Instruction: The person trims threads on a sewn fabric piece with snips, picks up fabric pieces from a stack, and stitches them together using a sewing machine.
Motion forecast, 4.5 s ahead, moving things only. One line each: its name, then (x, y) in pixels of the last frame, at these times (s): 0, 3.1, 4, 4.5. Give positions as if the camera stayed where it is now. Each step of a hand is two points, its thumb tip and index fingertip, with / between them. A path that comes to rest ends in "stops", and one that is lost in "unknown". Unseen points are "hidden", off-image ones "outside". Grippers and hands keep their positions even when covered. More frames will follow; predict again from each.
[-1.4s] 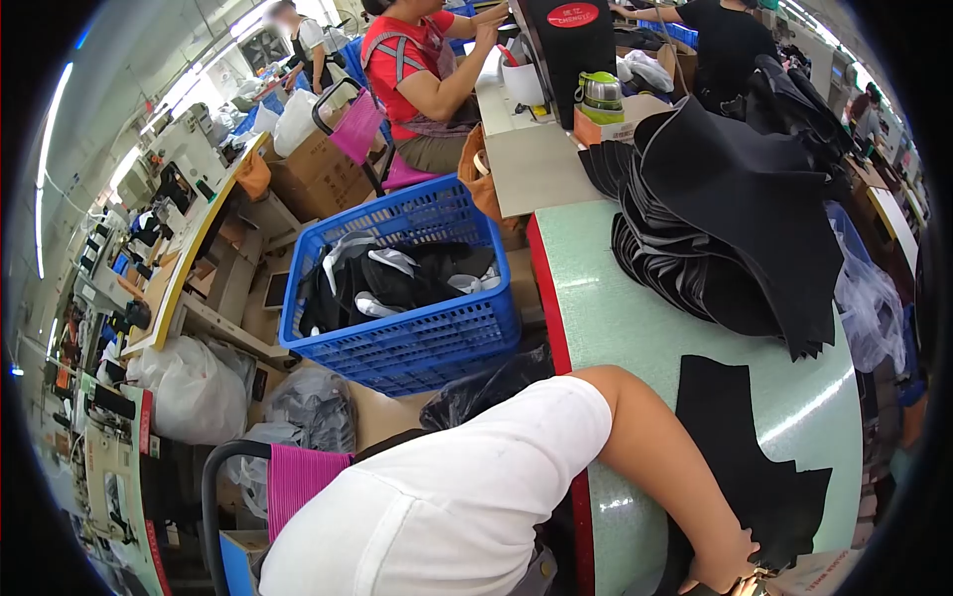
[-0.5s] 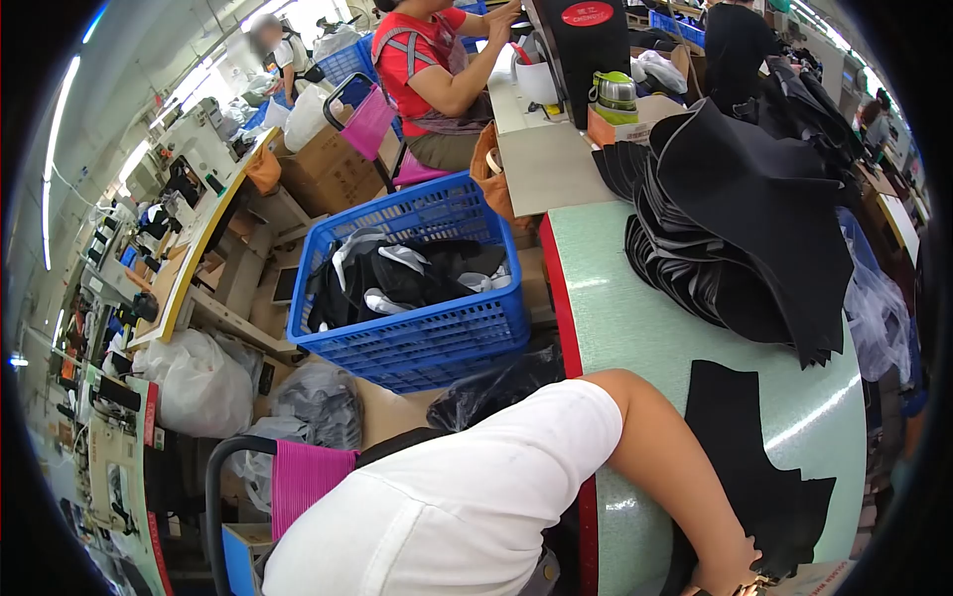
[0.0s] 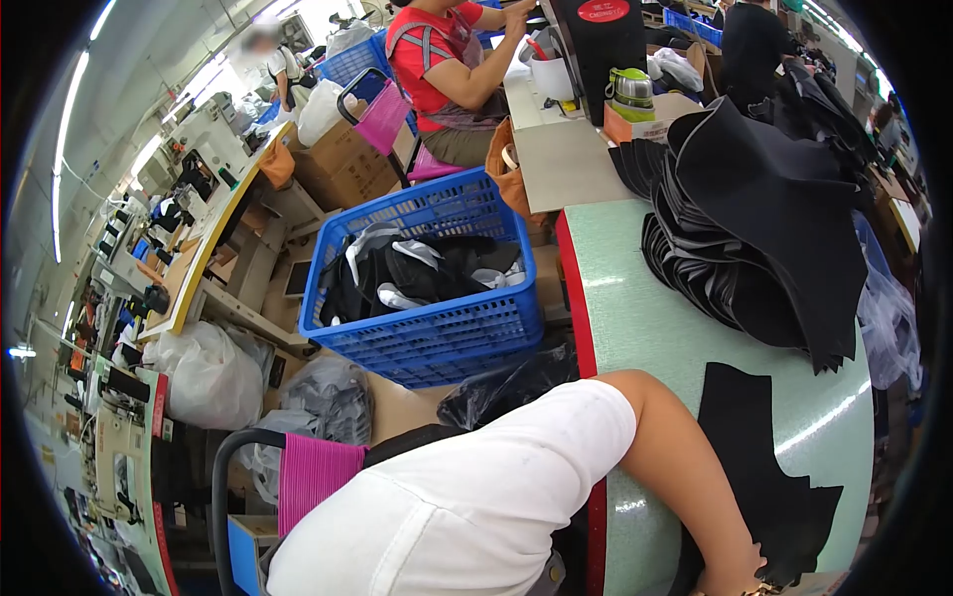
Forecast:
large black fabric panel: (765, 489) (764, 489) (752, 524) (767, 518)
left hand: outside outside (655, 590)/(723, 594) (679, 589)/(737, 591)
right hand: outside/(755, 585) outside outside outside/(748, 595)

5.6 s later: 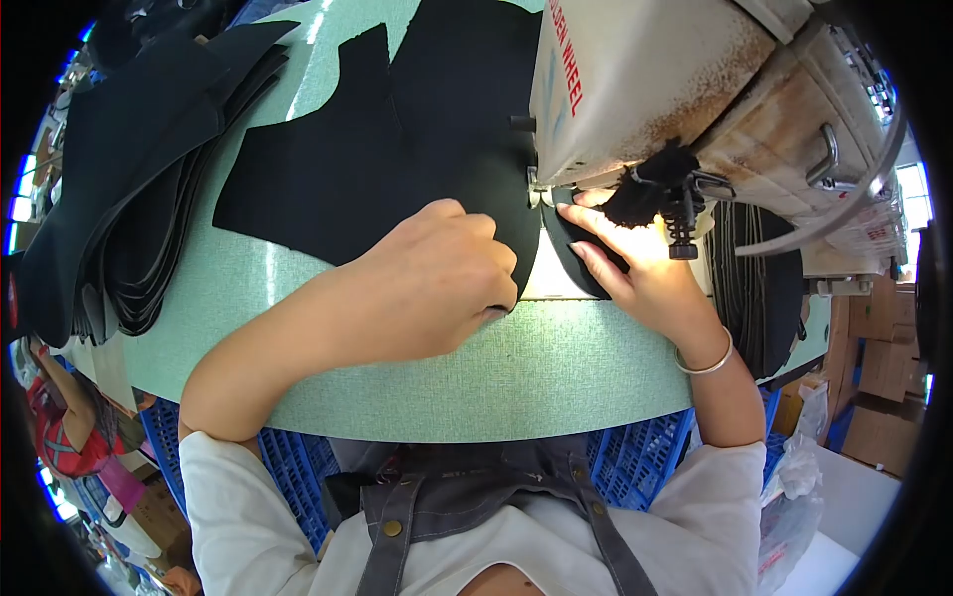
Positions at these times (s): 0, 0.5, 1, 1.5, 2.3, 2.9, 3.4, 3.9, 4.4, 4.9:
large black fabric panel: (405, 156) (416, 137) (413, 120) (413, 130) (412, 137) (406, 161) (401, 136) (406, 175) (418, 173) (407, 166)
small oval black fabric piece: (578, 246) (570, 238) (563, 219) (561, 215) (568, 204) (567, 205) (574, 205) (566, 214) stops
left hand: (482, 321)/(488, 315) (473, 279)/(500, 274) (502, 256)/(498, 259) (501, 251)/(504, 248) (499, 255)/(505, 241) (496, 260)/(497, 259) (479, 229)/(488, 207) (491, 275)/(499, 267) (508, 277)/(520, 260) (484, 278)/(501, 252)
right hand: (587, 251)/(571, 212) (589, 246)/(572, 210) (582, 235)/(574, 207) (589, 239)/(580, 219) (602, 247)/(556, 214) (600, 243)/(567, 214) (630, 227)/(630, 222) (595, 250)/(582, 231) (575, 262)/(563, 239) (594, 252)/(571, 231)

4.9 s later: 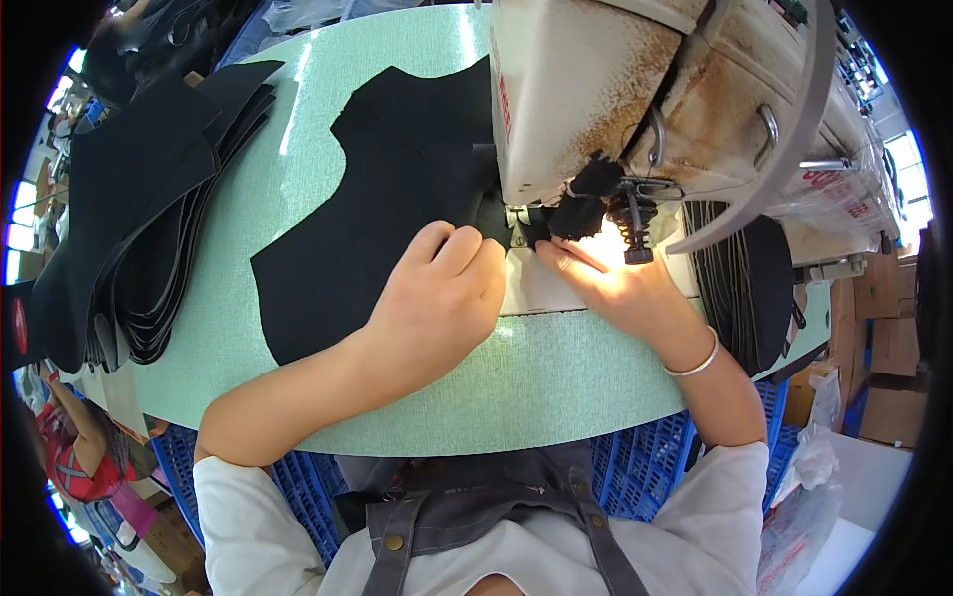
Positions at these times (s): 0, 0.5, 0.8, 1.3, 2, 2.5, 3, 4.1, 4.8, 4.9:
large black fabric panel: (387, 197) (391, 186) (397, 186) (412, 216) (427, 183) (431, 186) (433, 175) (410, 231) stops
small oval black fabric piece: (536, 226) (537, 218) (552, 230) (554, 237) (547, 251) (536, 242) (539, 232) (686, 233) (661, 212) (666, 217)
left hand: (466, 296)/(481, 271) (484, 281)/(489, 268) (302, 336)/(334, 264) (393, 371)/(410, 346) (451, 289)/(503, 249) (459, 303)/(496, 266) (468, 293)/(502, 257) (651, 335)/(676, 290) (654, 241)/(649, 237) (658, 243)/(651, 241)
right hand: (573, 263)/(548, 245) (556, 260)/(528, 222) (639, 275)/(636, 238) (625, 246)/(596, 246) (583, 254)/(569, 246) (580, 275)/(563, 255) (560, 267)/(547, 242) (645, 222)/(697, 154) (696, 302)/(741, 243) (687, 256)/(707, 212)

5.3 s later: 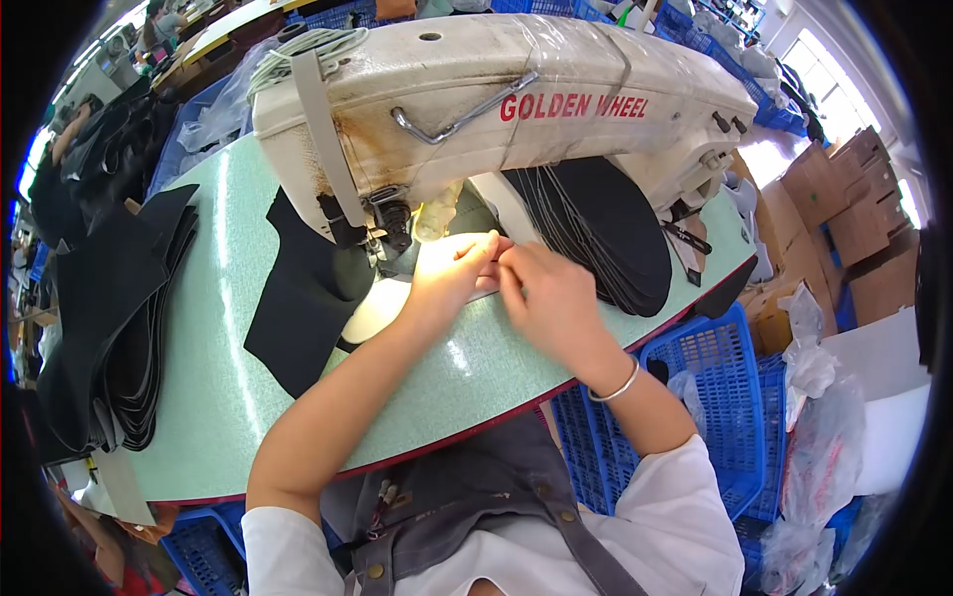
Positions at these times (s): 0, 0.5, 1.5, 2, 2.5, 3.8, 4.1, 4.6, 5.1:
large black fabric panel: (304, 291) (304, 291) (304, 291) (304, 291) (304, 291) (317, 237) (316, 240) stops
small oval black fabric piece: (469, 213) (467, 217) (401, 255) (386, 262) (405, 268) (409, 265) (395, 264) (414, 244) (426, 249)
black thread snips: (686, 237) (676, 236) (497, 229) (637, 241) hidden hidden hidden (681, 229) (681, 229)
left hand: (491, 232)/(503, 244) (483, 231)/(494, 247) (483, 230)/(497, 244) (500, 239)/(506, 254) (463, 527)/(465, 497) (344, 344)/(342, 328) (348, 329)/(354, 310) (337, 321)/(349, 277) (347, 340)/(357, 277)
right hand: (503, 269)/(509, 272) (682, 255)/(685, 231) (527, 239)/(513, 225) (642, 250)/(635, 221) (677, 236)/(674, 211) (468, 289)/(458, 283) (447, 295)/(420, 285) (420, 290)/(423, 286) (443, 288)/(443, 283)

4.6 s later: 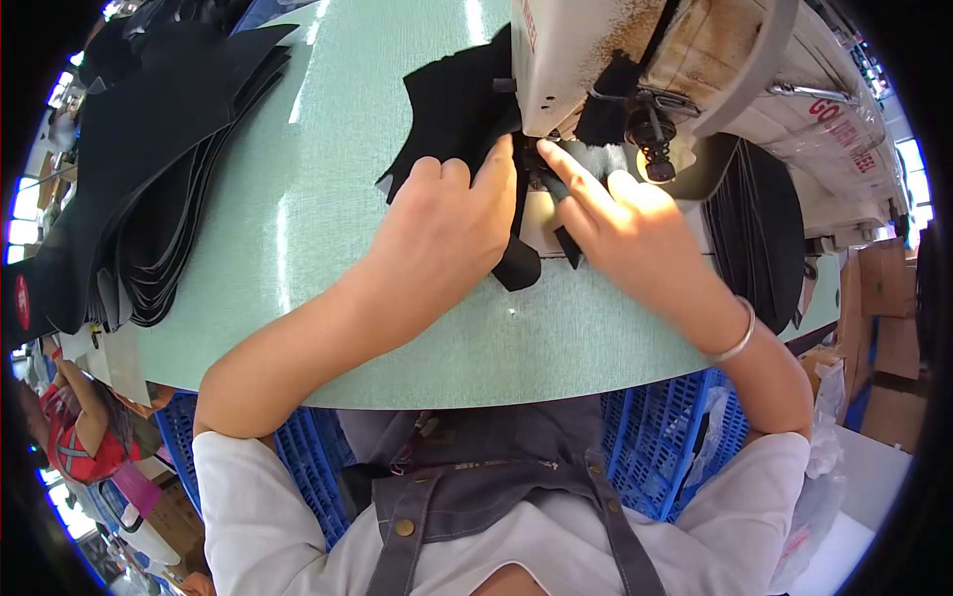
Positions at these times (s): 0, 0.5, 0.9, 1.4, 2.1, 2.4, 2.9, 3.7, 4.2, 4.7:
small oval black fabric piece: (599, 167) (601, 177) (623, 173) (650, 176) (636, 193) (636, 193) (602, 186) (573, 209) (569, 214) (564, 203)
left hand: (459, 224)/(493, 174) (458, 249)/(502, 178) (464, 244)/(510, 177) (475, 241)/(538, 186) (479, 238)/(537, 187) (471, 234)/(512, 179) (468, 240)/(507, 185) (463, 248)/(508, 189) (477, 251)/(521, 198) (491, 244)/(522, 214)
right hand: (579, 221)/(588, 219) (602, 229)/(609, 224) (604, 218)/(610, 217) (591, 241)/(585, 191) unknown

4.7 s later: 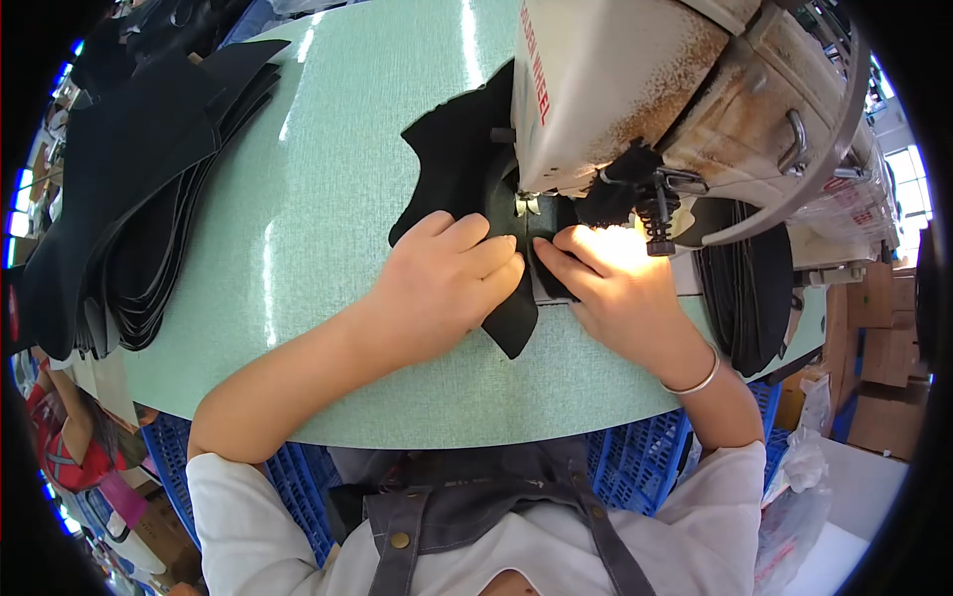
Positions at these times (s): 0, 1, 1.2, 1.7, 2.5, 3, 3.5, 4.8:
large black fabric panel: (459, 171) (457, 154) (458, 149) (459, 144) (459, 126) (454, 118) (456, 110) (470, 112)
small oval black fabric piece: (557, 246) (557, 226) (557, 225) (557, 217) (559, 212) (556, 211) (554, 208) (553, 204)
left hand: (484, 291)/(516, 261) (470, 296)/(509, 272) (471, 297)/(514, 268) (474, 293)/(512, 255) (459, 262)/(503, 240) (476, 262)/(504, 247) (479, 248)/(508, 232) (478, 229)/(495, 221)
right hand: (574, 278)/(551, 247) (572, 277)/(560, 252) (570, 264)/(559, 242) (570, 261)/(557, 233) (558, 272)/(545, 231) (561, 279)/(548, 247) (623, 235)/(624, 221) (545, 263)/(533, 230)

